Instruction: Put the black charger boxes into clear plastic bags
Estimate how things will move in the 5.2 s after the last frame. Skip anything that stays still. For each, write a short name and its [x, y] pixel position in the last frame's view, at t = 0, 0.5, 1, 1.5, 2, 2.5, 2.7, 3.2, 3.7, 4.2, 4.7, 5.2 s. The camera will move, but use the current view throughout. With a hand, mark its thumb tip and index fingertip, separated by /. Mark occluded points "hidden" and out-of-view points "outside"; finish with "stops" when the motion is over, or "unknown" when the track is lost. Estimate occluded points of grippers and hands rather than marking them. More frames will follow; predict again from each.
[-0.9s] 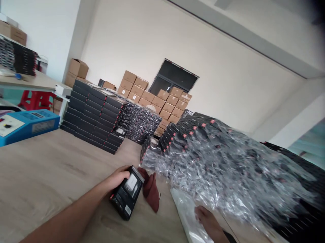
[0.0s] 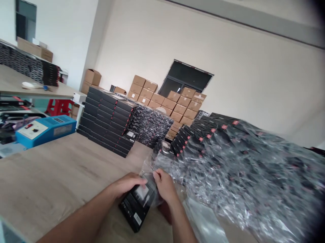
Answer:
black charger box: [138, 205] [136, 204] [135, 204] [133, 201] [132, 199] [128, 196] [114, 196] [115, 215] [116, 208] [119, 206] [120, 202] [123, 197]
clear plastic bag: [152, 177] [153, 181] [152, 176] [150, 182] [150, 184] [152, 182] [147, 179] [136, 189] [138, 183] [139, 186] [136, 183] [136, 180]
left hand: [146, 181]/[145, 188] [146, 185]/[139, 189] [146, 181]/[141, 187] [144, 180]/[140, 185] [144, 180]/[135, 183] [136, 179]/[135, 174] [122, 182]/[123, 169] [123, 199]/[123, 184] [122, 192]/[130, 182] [126, 190]/[133, 185] [125, 185]/[132, 176] [125, 179]/[128, 174]
right hand: [155, 171]/[155, 178] [159, 177]/[159, 178] [145, 188]/[144, 189] [146, 187]/[143, 188] [146, 185]/[145, 187] [158, 181]/[156, 180] [151, 183]/[148, 183] [140, 185]/[137, 190] [139, 188]/[138, 192] [145, 184]/[144, 190] [144, 188]/[141, 190] [145, 182]/[143, 186]

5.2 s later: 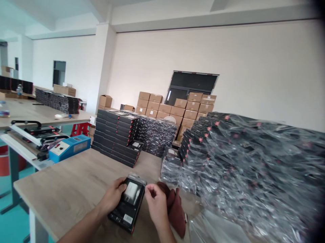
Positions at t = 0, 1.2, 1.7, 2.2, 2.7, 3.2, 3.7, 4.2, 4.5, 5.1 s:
black charger box: [128, 204] [134, 191] [147, 172] [159, 156] [172, 150] stops
black charger box: [136, 146] [136, 146] [136, 146] [136, 146] [136, 146] [143, 152] [136, 164] [144, 187] [148, 184] [146, 207]
dark red cloth: [175, 209] [175, 209] [175, 209] [175, 209] [181, 207] [179, 204] [169, 197] [146, 191] [158, 215] [150, 181]
clear plastic bag: [137, 184] [133, 198] [147, 202] [157, 165] [172, 157] stops
clear plastic bag: hidden hidden hidden hidden hidden hidden hidden hidden [205, 216] [201, 222]
right hand: [146, 186]/[145, 190] [138, 209]/[136, 191] unknown

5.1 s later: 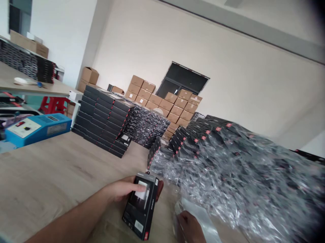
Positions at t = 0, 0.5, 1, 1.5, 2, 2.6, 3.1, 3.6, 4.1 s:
black charger box: [141, 205] [138, 205] [136, 211] [135, 210] [134, 211] [134, 211] [127, 179] [132, 211] [136, 192]
clear plastic bag: [190, 217] [157, 190] [147, 195] [148, 196] [148, 199] [152, 200] [150, 206] [150, 197] [153, 195]
left hand: [146, 189]/[149, 186] [143, 182]/[145, 189] [145, 191]/[137, 190] [144, 189]/[137, 188] [144, 189]/[137, 188] [145, 194]/[141, 192] [128, 166]/[130, 151] [143, 190]/[141, 191] [140, 178]/[140, 181]
right hand: [179, 212]/[180, 221] [156, 178]/[154, 180] [150, 183]/[147, 183] [152, 184]/[148, 183] [145, 187]/[149, 185] [183, 184]/[179, 186] [157, 183]/[153, 189] [151, 185]/[147, 184] [159, 183]/[157, 181]

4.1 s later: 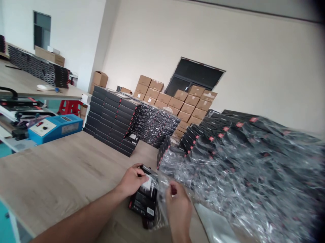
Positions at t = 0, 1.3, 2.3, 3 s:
black charger box: [144, 192] [140, 207] [141, 202] [149, 201]
clear plastic bag: [161, 197] [160, 190] [159, 184] [162, 179]
left hand: [148, 178]/[149, 181] [144, 191]/[149, 177] [144, 182]/[152, 176] [149, 181]/[156, 169]
right hand: [169, 184]/[167, 183] [160, 185]/[157, 184] unknown

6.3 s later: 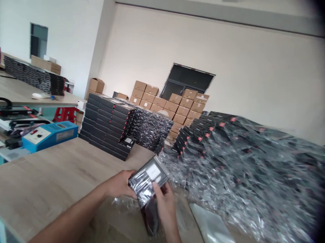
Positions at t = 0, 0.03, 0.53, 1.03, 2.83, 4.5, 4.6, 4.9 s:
black charger box: [149, 181] [149, 178] [167, 137] [169, 141] stops
black charger box: [128, 142] [128, 142] [128, 142] hidden hidden [139, 212] [139, 220] [137, 224]
dark red cloth: [152, 215] [152, 215] [152, 215] [165, 205] [146, 187] [138, 173] stops
clear plastic bag: [144, 188] [144, 186] [167, 143] [169, 148] stops
clear plastic bag: [179, 213] [179, 213] [179, 213] [179, 213] [179, 213] [162, 196] [158, 201] [154, 196]
left hand: [139, 202]/[144, 183] [139, 198]/[143, 180] [172, 146]/[164, 150] unknown
right hand: [153, 183]/[154, 179] [151, 185]/[152, 180] [153, 189]/[148, 190] [155, 188]/[153, 185] [121, 194]/[129, 172] [169, 181]/[168, 184] [163, 182]/[162, 183] [162, 183]/[161, 184]

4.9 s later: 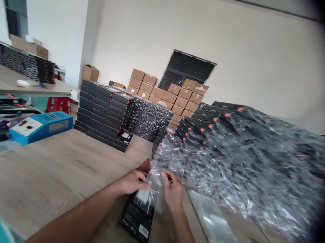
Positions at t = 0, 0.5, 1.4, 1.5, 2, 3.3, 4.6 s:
black charger box: [139, 212] [136, 203] [135, 210] [135, 210] [136, 208] [137, 204] [141, 205]
clear plastic bag: [156, 186] [155, 184] [152, 185] [153, 184] [152, 181] [159, 182] [155, 177]
left hand: [153, 188]/[145, 189] [147, 176]/[140, 182] [149, 186]/[146, 187] [149, 185]/[145, 187] [149, 184]/[145, 186] [145, 189]/[148, 180] [149, 188]/[153, 175]
right hand: [164, 174]/[163, 175] [156, 185]/[157, 191] [148, 189]/[152, 192] [151, 187]/[154, 192] [149, 189]/[151, 195] [161, 179]/[159, 186] [162, 177]/[159, 177]

